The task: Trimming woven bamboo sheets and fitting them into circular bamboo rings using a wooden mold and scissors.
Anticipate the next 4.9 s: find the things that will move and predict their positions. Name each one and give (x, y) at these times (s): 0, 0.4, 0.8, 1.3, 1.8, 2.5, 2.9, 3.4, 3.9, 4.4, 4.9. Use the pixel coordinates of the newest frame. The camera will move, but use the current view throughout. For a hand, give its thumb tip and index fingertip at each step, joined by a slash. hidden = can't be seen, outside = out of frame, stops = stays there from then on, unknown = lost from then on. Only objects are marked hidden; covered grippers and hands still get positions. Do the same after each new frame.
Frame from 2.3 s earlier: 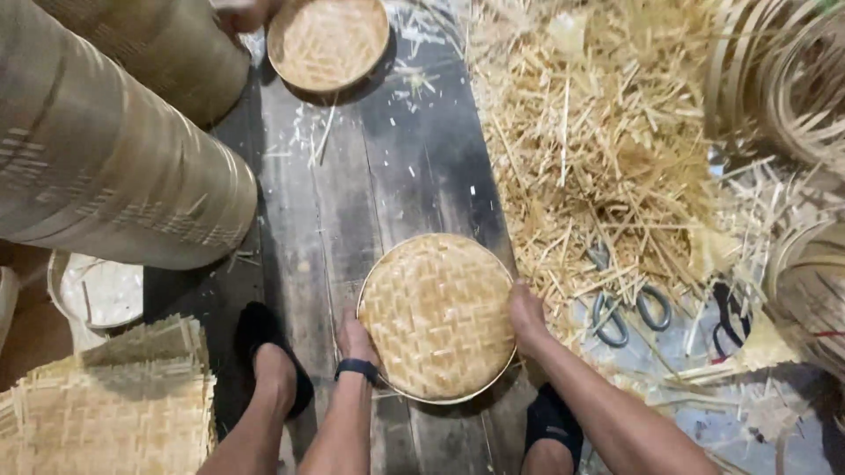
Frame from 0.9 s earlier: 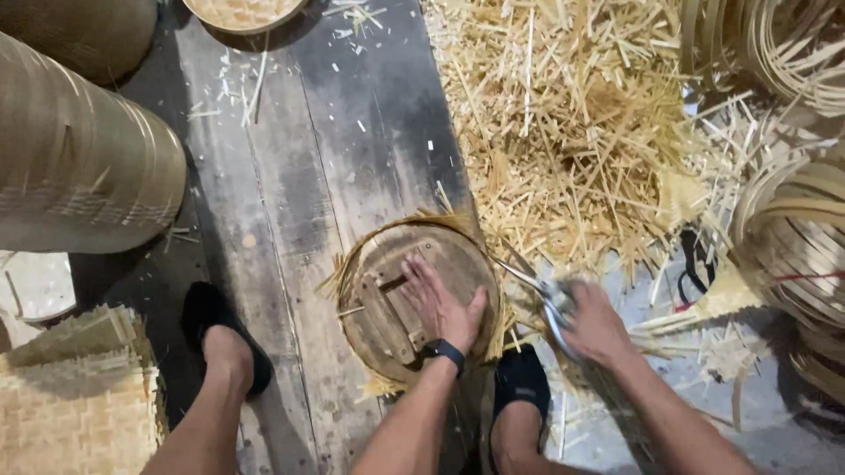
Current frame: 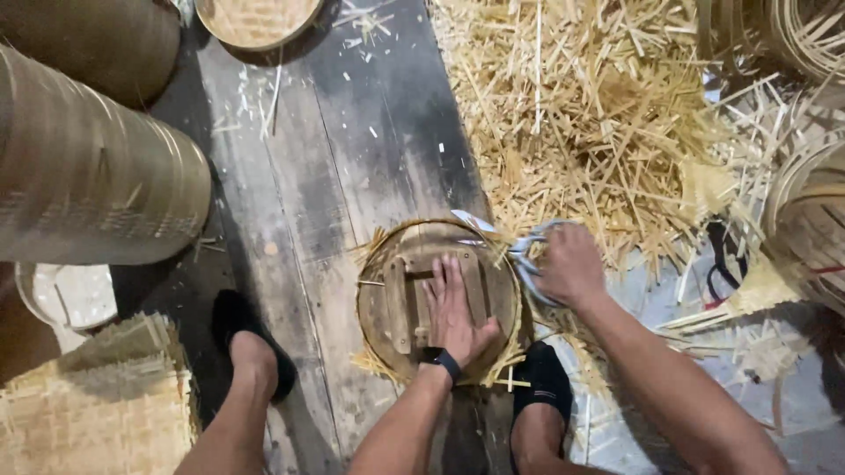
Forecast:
large gray-handled scissors: (512, 247) (511, 247) (525, 254) (524, 249) (519, 240) (541, 248) (531, 250) (540, 246) (544, 248) (532, 250) (524, 248)
left hand: (491, 315)/(448, 250) (483, 340)/(466, 264) (488, 274)/(429, 266) (498, 305)/(455, 264) (498, 332)/(466, 277) (475, 325)/(450, 276) (489, 291)/(425, 251) (487, 317)/(448, 252) (478, 343)/(471, 266) (488, 286)/(423, 269) (499, 320)/(445, 270)
right hand: (533, 260)/(560, 244) (526, 259)/(550, 241) (536, 275)/(557, 251) (549, 266)/(564, 248) (545, 260)/(564, 243) (560, 265)/(573, 253) (550, 263)/(560, 256) (557, 263)/(571, 254) (560, 265)/(578, 244) (541, 273)/(569, 245) (538, 265)/(560, 242)

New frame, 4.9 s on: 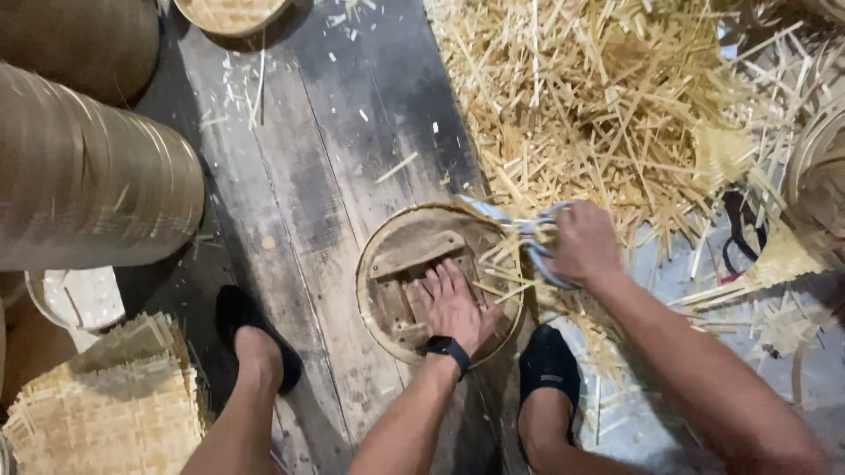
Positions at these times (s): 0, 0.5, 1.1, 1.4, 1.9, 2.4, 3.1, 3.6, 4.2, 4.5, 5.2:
round woven bamboo tray: (440, 285) (444, 279) (442, 288) (440, 287) (444, 296) (441, 294) (443, 290) (446, 267) (423, 254) (409, 227) (400, 253)
round wooden mold: (440, 286) (444, 281) (442, 290) (440, 288) (448, 295) (441, 295) (438, 293) (442, 272) (458, 270) (520, 303) (363, 301)
large gray-handled scissors: (526, 230) (514, 214) (526, 223) (614, 204) (609, 233) stops
left hand: (500, 305)/(443, 256) (486, 328)/(457, 262) (447, 325)/(462, 278) (453, 324)/(459, 282) (480, 215)/(469, 216) (386, 231)/(381, 235) (387, 337)/(381, 343) (443, 343)/(442, 345) (402, 320)/(373, 309) (369, 282)/(347, 255) (316, 228)/(315, 236)
right hand: (540, 247)/(563, 222) (531, 233)/(558, 210) (543, 239)/(560, 225) (607, 240)/(633, 231) (518, 280)/(528, 285) (608, 230)/(597, 234) (518, 321)/(520, 316) (522, 295)/(529, 297) (473, 247)/(437, 237) (563, 253)/(517, 250) (512, 332)/(512, 329)

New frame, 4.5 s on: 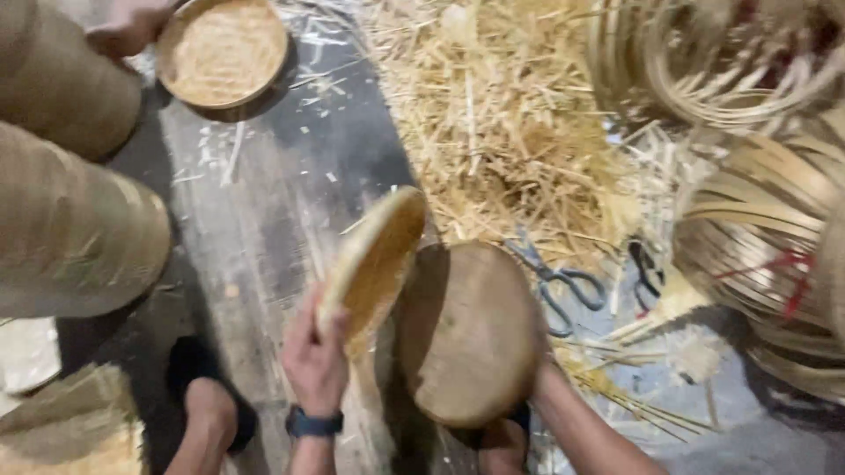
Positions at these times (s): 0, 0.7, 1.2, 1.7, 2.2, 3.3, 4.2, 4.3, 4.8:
round woven bamboo tray: (374, 270) (365, 302) (364, 243) outside outside hidden hidden hidden hidden
round wooden mold: (470, 332) (343, 331) stops
square woven bamboo sheet: (66, 449) (66, 449) (66, 449) (66, 449) (66, 449) (66, 449) outside outside (8, 442)
left hand: (337, 320)/(317, 297) (286, 278)/(284, 287) (338, 338)/(348, 314) outside outside outside outside outside outside
right hand: (506, 294)/(469, 293) (469, 373)/(469, 370) (462, 371)/(468, 372) (480, 372)/(486, 371) (485, 367)/(489, 365) (469, 360)/(474, 358) (474, 351)/(477, 351) (471, 351)/(476, 352) (477, 342)/(475, 341)

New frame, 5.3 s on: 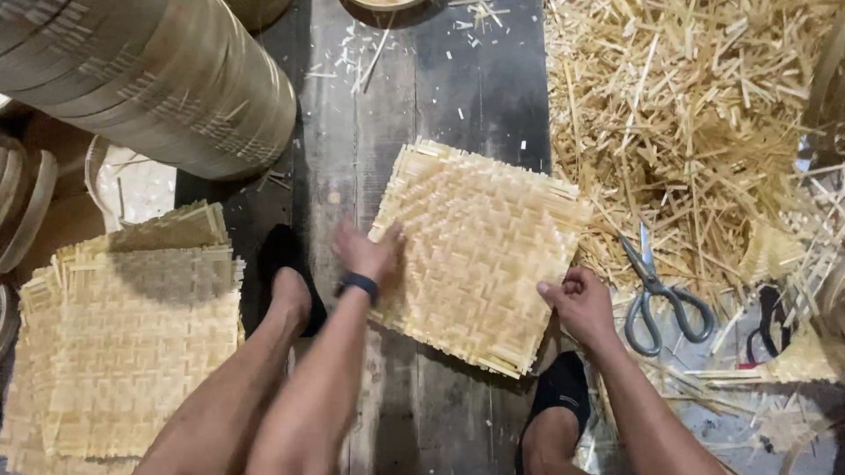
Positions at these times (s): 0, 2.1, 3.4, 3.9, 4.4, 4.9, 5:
thin bamboo ring: hidden hidden (586, 378) (522, 214) (495, 224) (483, 250) (483, 247)
right hand: (545, 289)/(559, 285) outside (501, 272)/(554, 266) (697, 190)/(648, 191) (624, 219)/(613, 208) (565, 245)/(572, 240) (566, 244)/(573, 237)

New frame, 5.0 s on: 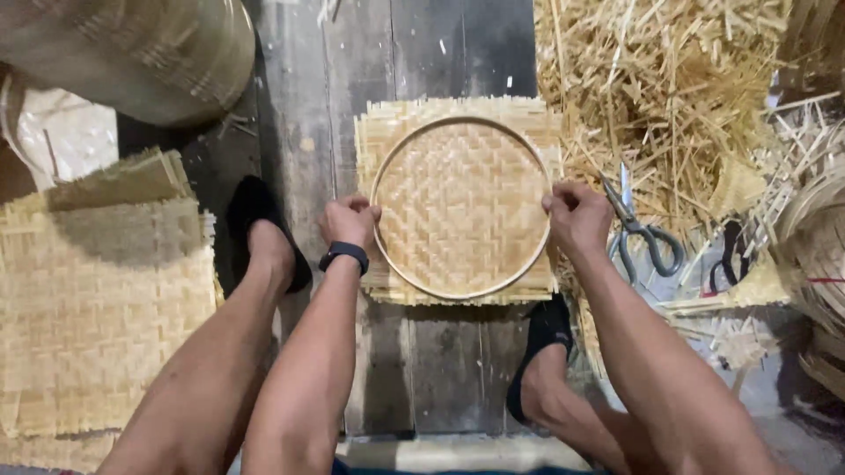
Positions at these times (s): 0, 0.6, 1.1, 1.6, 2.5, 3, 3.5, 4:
square woven bamboo sheet: (458, 202) (458, 202) (458, 202) (474, 187) (465, 206) (454, 215) (441, 182) (452, 185)
thin bamboo ring: (461, 207) (460, 210) (462, 209) (478, 200) (464, 212) (454, 216) (441, 184) (452, 188)
left hand: (375, 210)/(367, 208) (375, 218)/(368, 213) (376, 219)/(369, 214) (460, 105)/(459, 98) (445, 124)/(435, 140) (381, 150)/(386, 157) (331, 177)/(328, 186) (325, 181)/(347, 174)
right hand: (549, 200)/(556, 193) (549, 201)/(556, 195) (550, 197)/(554, 194) (427, 280)/(431, 228) (520, 121)/(520, 146) (531, 138)/(529, 167) (611, 187)/(618, 209) (581, 178)/(547, 183)

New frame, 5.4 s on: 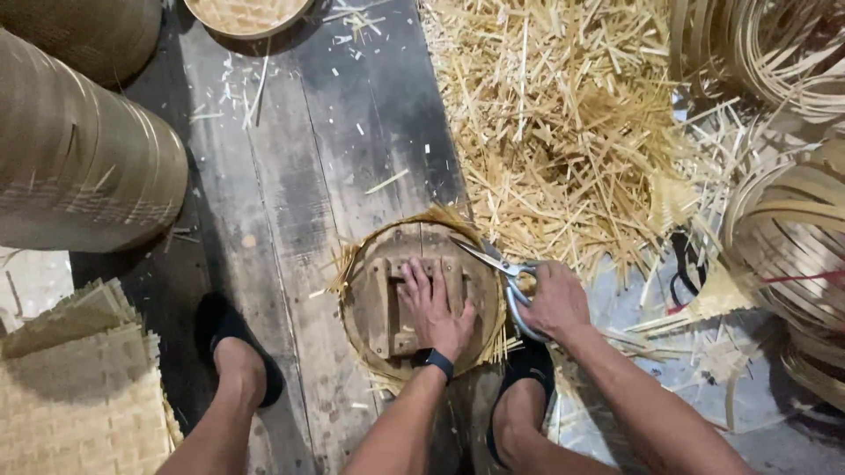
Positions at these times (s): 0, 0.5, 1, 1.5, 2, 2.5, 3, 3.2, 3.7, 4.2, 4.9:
round wooden mold: (422, 301) (424, 304) (423, 302) (416, 312) (425, 318) (428, 318) (426, 320) (424, 317) (421, 306) (420, 322) (414, 308)
large gray-handled scissors: (510, 269) (520, 260) (528, 255) (527, 261) (514, 263) (494, 254) (491, 252) (522, 261) (521, 254) (525, 265) (487, 253)
square woven bamboo sheet: (422, 301) (424, 304) (423, 302) (416, 312) (425, 318) (428, 318) (425, 320) (424, 317) (420, 306) (419, 322) (414, 308)
thin bamboo ring: (422, 301) (424, 304) (423, 302) (416, 312) (425, 318) (428, 318) (425, 320) (424, 317) (420, 306) (419, 322) (414, 308)
left hand: (469, 300)/(434, 256) (468, 319)/(440, 259) (454, 349)/(464, 288) (469, 308)/(416, 284) (468, 345)/(436, 292) (458, 365)/(445, 304) (427, 352)/(447, 317) (453, 341)/(432, 284) (463, 342)/(442, 280) (445, 364)/(452, 304) (475, 336)/(427, 295)
right hand: (519, 295)/(539, 272) (529, 272)/(550, 261) (536, 276)/(550, 257) (529, 281)/(554, 258) (519, 281)/(541, 260) (510, 273)/(531, 248) (514, 271)/(528, 253) (534, 278)/(546, 262) (523, 279)/(541, 263) (525, 284)/(546, 272) (507, 279)/(526, 264)

